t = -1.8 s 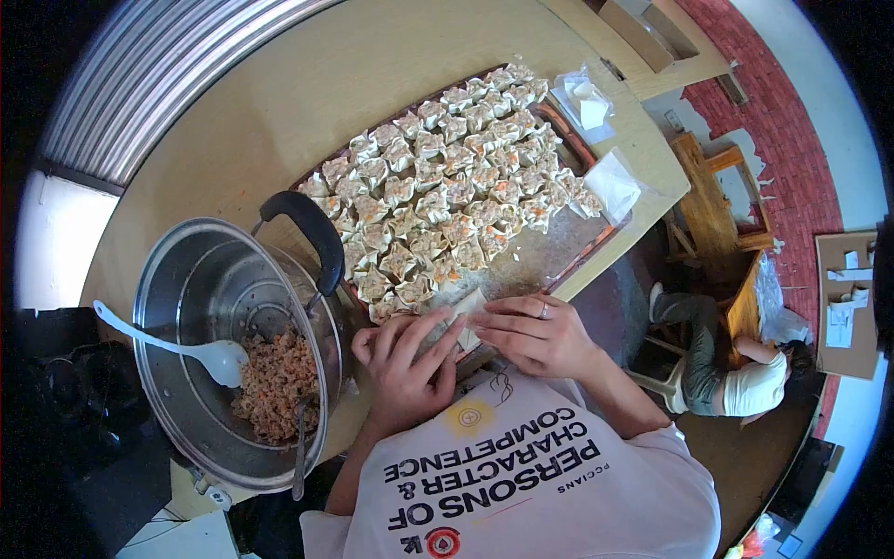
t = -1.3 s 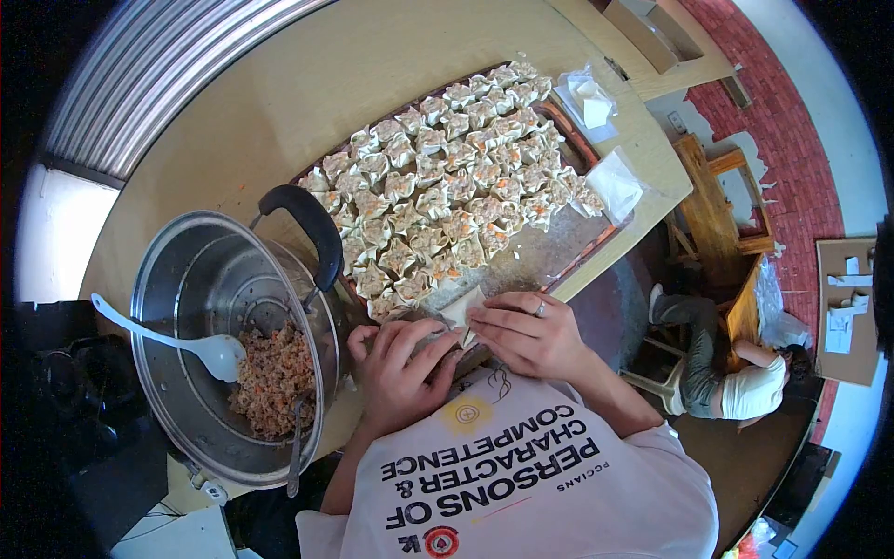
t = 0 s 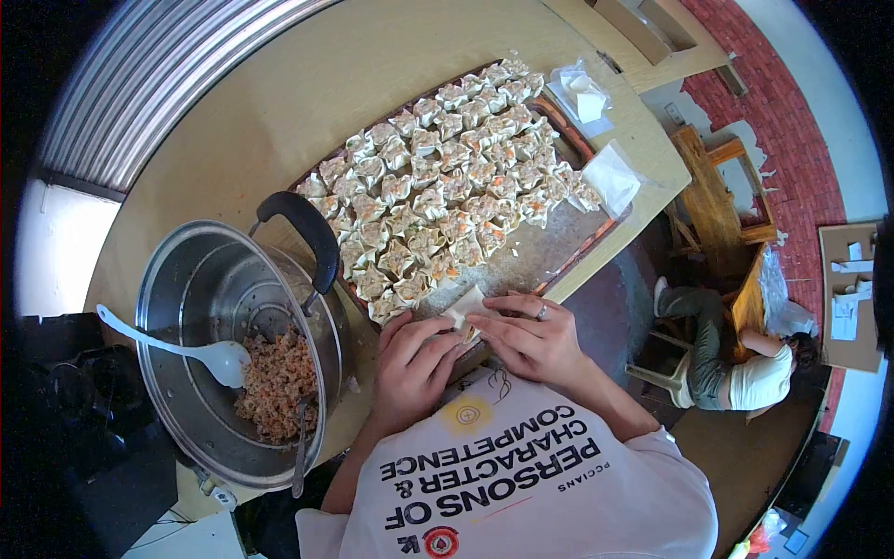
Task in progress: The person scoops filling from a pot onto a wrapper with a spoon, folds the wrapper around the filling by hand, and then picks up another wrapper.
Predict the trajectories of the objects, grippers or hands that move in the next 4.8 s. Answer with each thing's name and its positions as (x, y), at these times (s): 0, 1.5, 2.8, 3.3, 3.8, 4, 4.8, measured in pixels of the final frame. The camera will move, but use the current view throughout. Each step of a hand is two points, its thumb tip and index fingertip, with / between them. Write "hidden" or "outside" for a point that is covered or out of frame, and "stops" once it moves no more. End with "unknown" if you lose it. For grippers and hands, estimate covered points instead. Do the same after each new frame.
left hand: (455, 347)/(455, 334) (445, 335)/(438, 308) (468, 346)/(469, 319) (465, 344)/(470, 317) (461, 344)/(469, 319) (462, 343)/(468, 321) (465, 343)/(476, 320)
right hand: (489, 332)/(473, 320) (471, 339)/(470, 326) (482, 335)/(477, 325) (487, 333)/(490, 313) (484, 334)/(489, 320) (499, 319)/(503, 300) (491, 294)/(485, 280)

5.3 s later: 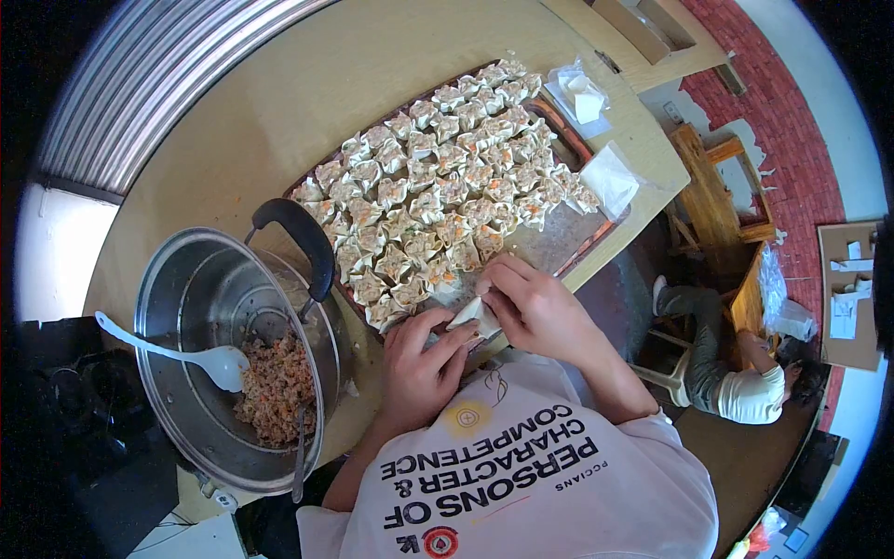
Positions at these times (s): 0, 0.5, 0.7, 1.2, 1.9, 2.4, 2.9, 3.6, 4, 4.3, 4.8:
left hand: (462, 349)/(471, 324) (462, 347)/(472, 324) (464, 345)/(470, 324) (462, 342)/(468, 322) (462, 340)/(463, 321) (460, 344)/(457, 326) (457, 344)/(455, 328) (459, 345)/(454, 332) (457, 346)/(443, 317) (448, 348)/(433, 323) (449, 344)/(442, 329)
right hand: (493, 298)/(487, 288) (484, 315)/(476, 297) (486, 321)/(476, 308) (509, 335)/(495, 318) (504, 331)/(488, 321) (501, 332)/(485, 320) (500, 336)/(473, 323) (487, 331)/(475, 306) (493, 331)/(475, 298) (490, 327)/(473, 296) (481, 329)/(471, 316)

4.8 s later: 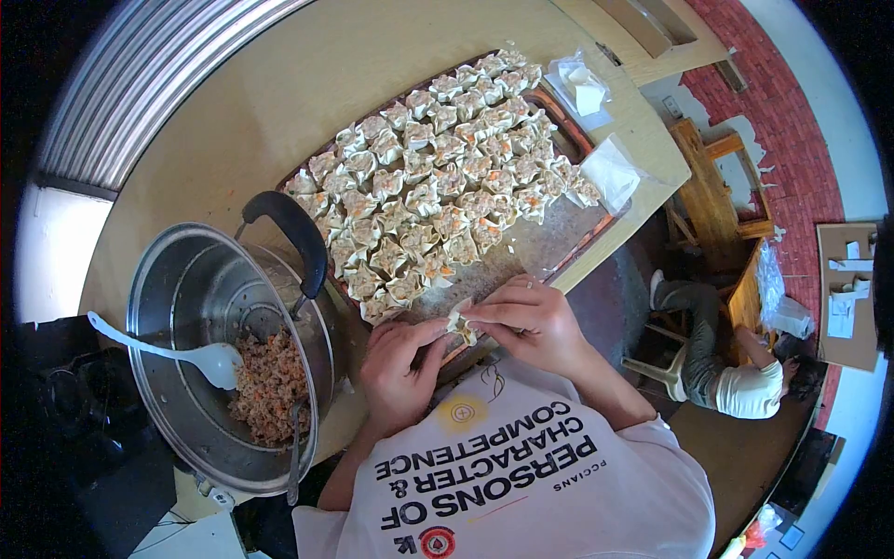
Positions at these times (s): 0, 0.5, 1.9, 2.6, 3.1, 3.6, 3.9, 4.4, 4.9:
dumpling wrapper with filling: (461, 324) (463, 324) (475, 325) (474, 324) (480, 316) stops
left hand: (446, 340)/(439, 325) (446, 342)/(438, 315) (454, 349)/(451, 315) (451, 340)/(457, 324) (456, 344)/(455, 327) (452, 337)/(453, 303) (459, 338)/(456, 296) (466, 339)/(463, 303) (464, 343)/(454, 313)
right hand: (479, 325)/(469, 311) (483, 325)/(466, 295) (500, 330)/(500, 308) (498, 331)/(482, 314) (502, 302)/(494, 286) (499, 344)/(503, 303) (499, 337)/(499, 291) (499, 330)/(490, 306) (509, 331)/(505, 306)

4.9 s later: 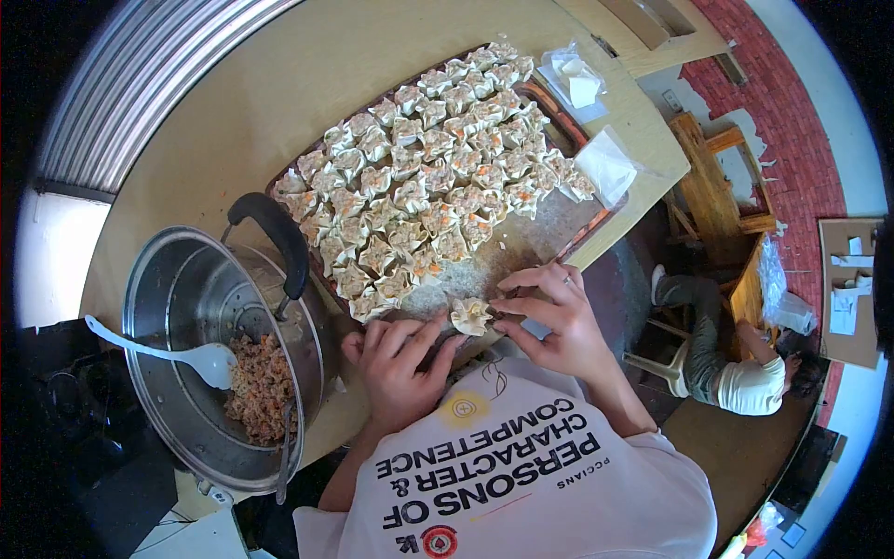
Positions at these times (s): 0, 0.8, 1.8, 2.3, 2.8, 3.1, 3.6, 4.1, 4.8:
dumpling wrapper with filling: (469, 316) (465, 319) (464, 312) (464, 312) (461, 312) (460, 317) (457, 317) (434, 325) (434, 325)
metal spoon: (286, 444) (286, 444) (286, 444) (286, 444) (286, 444) (286, 444) (286, 444) (286, 444) (303, 472)
left hand: (455, 341)/(444, 311) (450, 339)/(443, 324) (448, 341)/(443, 322) (449, 340)/(441, 324) (443, 346)/(432, 325) (450, 342)/(442, 332) (443, 342)/(438, 334) (414, 354)/(402, 339) (415, 361)/(403, 357)
right hand: (501, 329)/(496, 304) (493, 339)/(490, 330) (486, 321)/(481, 310) (497, 308)/(487, 291) (489, 310)/(483, 286) (484, 320)/(472, 304) (482, 322)/(469, 310) (416, 296)/(373, 250) (230, 418)/(234, 403)

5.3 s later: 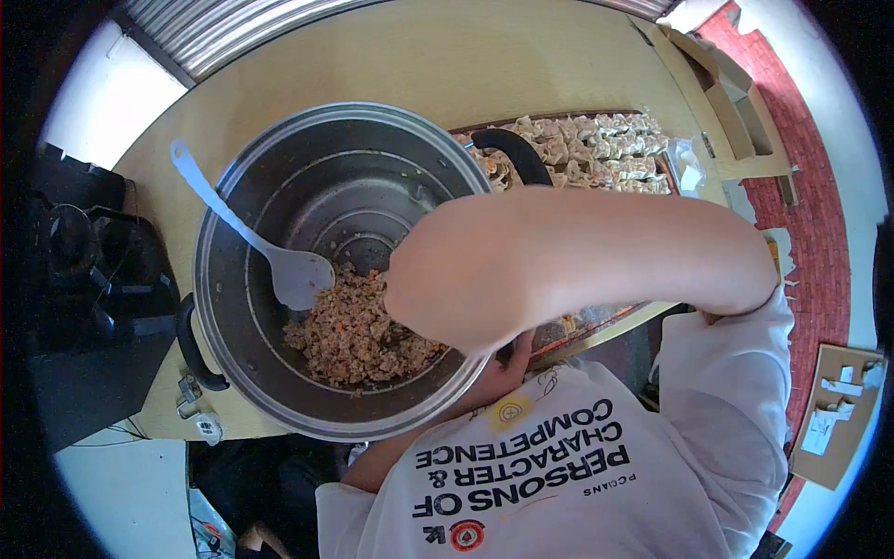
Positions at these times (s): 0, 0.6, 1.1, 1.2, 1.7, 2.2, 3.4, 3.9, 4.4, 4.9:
metal spoon: hidden hidden (410, 289) (419, 271) (631, 293) (620, 298) (638, 302) (633, 302) stops
left hand: (530, 332)/(526, 324) (526, 345)/(529, 329) (532, 334)/(531, 322) (529, 335)/(530, 324) (526, 333)/(528, 316) (551, 329)/(573, 306) (560, 321)/(563, 301) (564, 342)/(551, 295) (561, 335)/(547, 296) (556, 335)/(540, 303)
right hand: (475, 329)/(484, 304) (410, 301)/(418, 296) (452, 257)/(451, 244) (472, 234)/(474, 223) (696, 276)/(687, 265) (660, 290)/(671, 288) (685, 305)/(692, 301) (681, 312)/(685, 301) stops

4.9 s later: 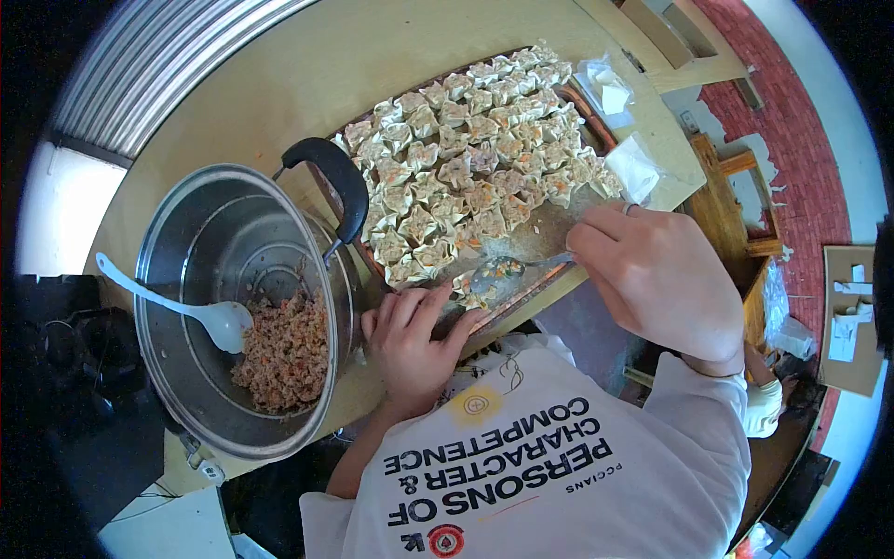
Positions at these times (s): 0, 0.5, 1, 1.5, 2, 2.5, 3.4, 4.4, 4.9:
metal spoon: (538, 263) (528, 247) (531, 247) (458, 258) (376, 273) (298, 289) stops
left hand: (476, 318)/(445, 289) (474, 316)/(446, 294) (474, 316)/(447, 295) (460, 320)/(440, 302) (455, 329)/(435, 298) (462, 315)/(450, 297) stops
right hand: (598, 268)/(594, 252) (597, 254)/(590, 238) (610, 256)/(596, 239) (304, 373)/(298, 353) (312, 458)/(282, 385) (495, 318)/(496, 284) (497, 306)/(496, 293) (482, 276)/(481, 268) (478, 281)/(484, 274)

